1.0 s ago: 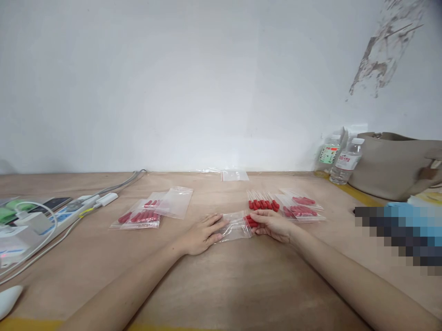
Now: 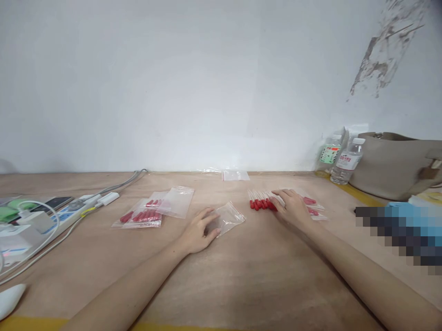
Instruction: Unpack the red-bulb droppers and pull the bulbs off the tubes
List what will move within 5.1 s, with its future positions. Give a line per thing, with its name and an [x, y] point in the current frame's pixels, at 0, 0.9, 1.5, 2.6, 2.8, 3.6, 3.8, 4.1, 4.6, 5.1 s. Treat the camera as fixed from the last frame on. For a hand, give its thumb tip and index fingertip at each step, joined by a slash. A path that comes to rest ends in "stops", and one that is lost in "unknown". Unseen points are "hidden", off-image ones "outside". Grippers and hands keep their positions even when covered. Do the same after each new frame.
clear zip bag: [225, 219] [224, 229] [217, 236] [173, 201] stops
clear zip bag: [304, 200] [304, 200] [294, 198] [240, 211] [231, 219] stops
left hand: [219, 230]/[221, 215] [213, 227]/[211, 215] [209, 225]/[203, 220] [199, 205]/[202, 200] [225, 243]/[230, 219] [237, 236]/[237, 239] [237, 237]/[235, 240] [239, 234]/[241, 238] [239, 239]/[236, 239] [239, 240]/[234, 238]
right hand: [272, 199]/[270, 194] [254, 213]/[252, 209] [296, 201]/[299, 203] [237, 212]/[236, 212] [227, 236]/[226, 237] [246, 234]/[246, 236] stops

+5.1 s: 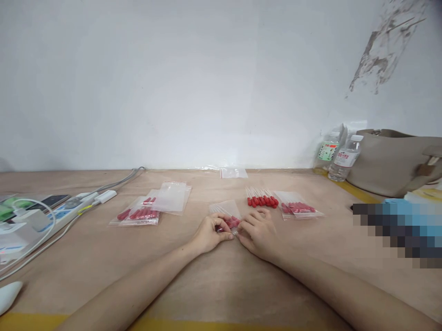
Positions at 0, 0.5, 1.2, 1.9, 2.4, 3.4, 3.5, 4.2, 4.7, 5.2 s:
clear zip bag: [227, 217] [225, 218] [225, 228] [226, 227] [227, 228] [227, 224] [227, 225] [217, 219] stops
bunch of red-bulb droppers: hidden hidden [226, 226] [227, 225] [230, 228] [244, 220] [246, 217] [252, 198] [252, 196] [253, 194]
bunch of red-bulb droppers: hidden hidden [225, 234] [226, 232] [227, 233] [226, 230] [226, 230] [219, 223] stops
left hand: [235, 237]/[230, 235] [232, 229]/[234, 235] [227, 243]/[234, 219] [226, 234]/[225, 212] [228, 239]/[228, 219] [225, 236]/[226, 216] [224, 234]/[225, 216] [217, 229]/[218, 213] stops
right hand: [240, 231]/[241, 232] [235, 234]/[236, 237] [242, 227]/[238, 224] [237, 233]/[233, 227] [233, 238]/[232, 225] [248, 215]/[250, 215] [252, 211]/[253, 211] [253, 197]/[249, 193] [253, 196]/[253, 197] [253, 194]/[251, 193]

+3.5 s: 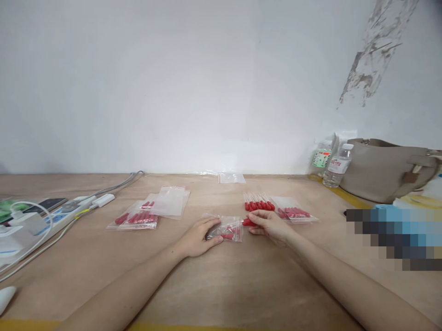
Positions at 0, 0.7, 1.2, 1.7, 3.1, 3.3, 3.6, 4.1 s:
clear zip bag: [225, 229] [216, 224] [216, 223] [215, 224] [216, 223] [216, 223] [217, 223] [218, 227]
bunch of red-bulb droppers: [244, 222] [250, 203] [249, 200] [250, 199] [248, 204] stops
bunch of red-bulb droppers: [224, 234] [217, 227] [217, 227] [217, 227] [217, 228] [217, 228] [219, 228] [221, 229]
left hand: [222, 239]/[223, 220] [215, 233]/[216, 217] stops
right hand: [249, 215]/[250, 216] [250, 202]/[246, 198] [251, 201]/[250, 202] [250, 198]/[248, 198] [252, 202]/[248, 200] [242, 212]/[240, 212] [231, 223]/[225, 222] [223, 234]/[223, 231]

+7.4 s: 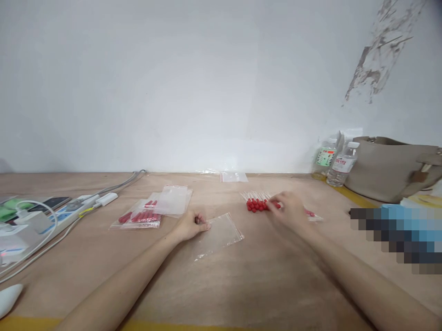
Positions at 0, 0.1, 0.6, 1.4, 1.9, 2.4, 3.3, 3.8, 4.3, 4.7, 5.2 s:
clear zip bag: [218, 235] [216, 235] [173, 199] stops
clear zip bag: [295, 210] [295, 210] [297, 208] [222, 230] [217, 226] [219, 222] [219, 224] [222, 232] [223, 233] [225, 232] [225, 227]
bunch of red-bulb droppers: hidden hidden hidden hidden hidden hidden hidden hidden [225, 231] [230, 230] [244, 218]
left hand: [210, 226]/[204, 225] [209, 225]/[202, 226] [168, 201]/[171, 199] [232, 248]/[238, 226] [238, 247]/[238, 233] [228, 230]/[230, 238] [223, 228]/[226, 232] [221, 233]/[226, 224] [222, 244]/[224, 223] [222, 241]/[225, 223] [220, 235]/[224, 219]
right hand: [269, 204]/[269, 205] [288, 201]/[293, 198] [296, 208]/[304, 209] [239, 228]/[237, 216] [237, 235]/[232, 236] [236, 234]/[233, 236] [228, 242]/[229, 241] [237, 249]/[238, 249] [241, 238]/[230, 225] [235, 237]/[231, 230] [249, 215]/[250, 213]

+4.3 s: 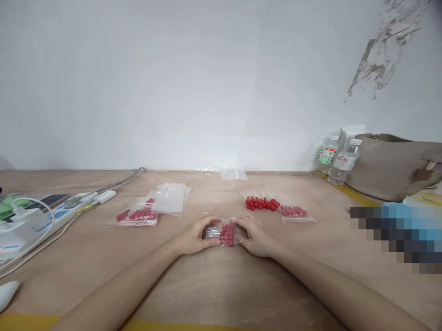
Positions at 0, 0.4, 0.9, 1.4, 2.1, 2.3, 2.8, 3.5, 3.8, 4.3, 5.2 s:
clear zip bag: [221, 232] [223, 231] [222, 225] [220, 224] [215, 221] [216, 221] [215, 221] [219, 222] [221, 225] stops
bunch of red-bulb droppers: [223, 229] [227, 228] [242, 216] [243, 224] [249, 210] [257, 184] [239, 198] [242, 200] stops
bunch of red-bulb droppers: [223, 239] [225, 238] [224, 232] [220, 229] [217, 227] [217, 227] [216, 227] [219, 228] [222, 231] [226, 232] [240, 220]
left hand: [220, 242]/[222, 221] [220, 240]/[223, 221] [218, 234]/[222, 218] [214, 231]/[218, 217] [210, 230]/[214, 216] [211, 229]/[214, 216] [210, 230]/[214, 217] [213, 231]/[217, 217] [216, 230]/[222, 221] [219, 228]/[223, 219] [219, 233]/[224, 218]
right hand: [239, 236]/[228, 224] [233, 235]/[229, 228] [247, 214]/[249, 212] [251, 211]/[252, 211] [257, 208]/[255, 205] [260, 187]/[260, 183] [236, 205]/[234, 205] [241, 225]/[240, 222] [235, 233]/[228, 229] [234, 245]/[230, 234] [240, 224]/[240, 220]

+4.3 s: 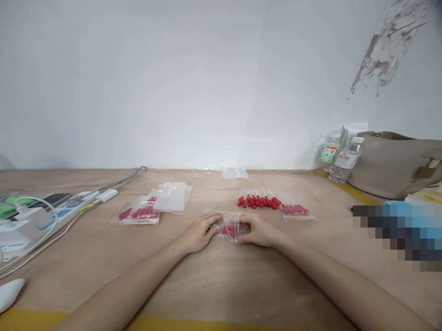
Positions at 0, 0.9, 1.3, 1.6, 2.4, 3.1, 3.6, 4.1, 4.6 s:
clear zip bag: [224, 226] [225, 225] [216, 223] [215, 224] [207, 225] [210, 227] [178, 196] [174, 197] [173, 199]
bunch of red-bulb droppers: [227, 230] [241, 218] [250, 204] [256, 180] [234, 199] stops
clear zip bag of red-bulb droppers: [297, 209] [297, 209] [297, 209] [297, 209] [297, 209] [295, 207] [295, 207] [277, 216] [241, 236]
left hand: [220, 227]/[224, 217] [220, 231]/[226, 216] [214, 232]/[214, 224] [220, 235]/[229, 218] [222, 239]/[229, 220] [204, 219]/[200, 215] [181, 197]/[181, 192] [178, 194]/[174, 188] [234, 250]/[244, 226]
right hand: [235, 243]/[232, 232] [242, 223]/[241, 218] [260, 198]/[257, 198] [262, 184]/[259, 180] [232, 204]/[231, 201] [275, 210]/[273, 204] [291, 205]/[305, 204] unknown

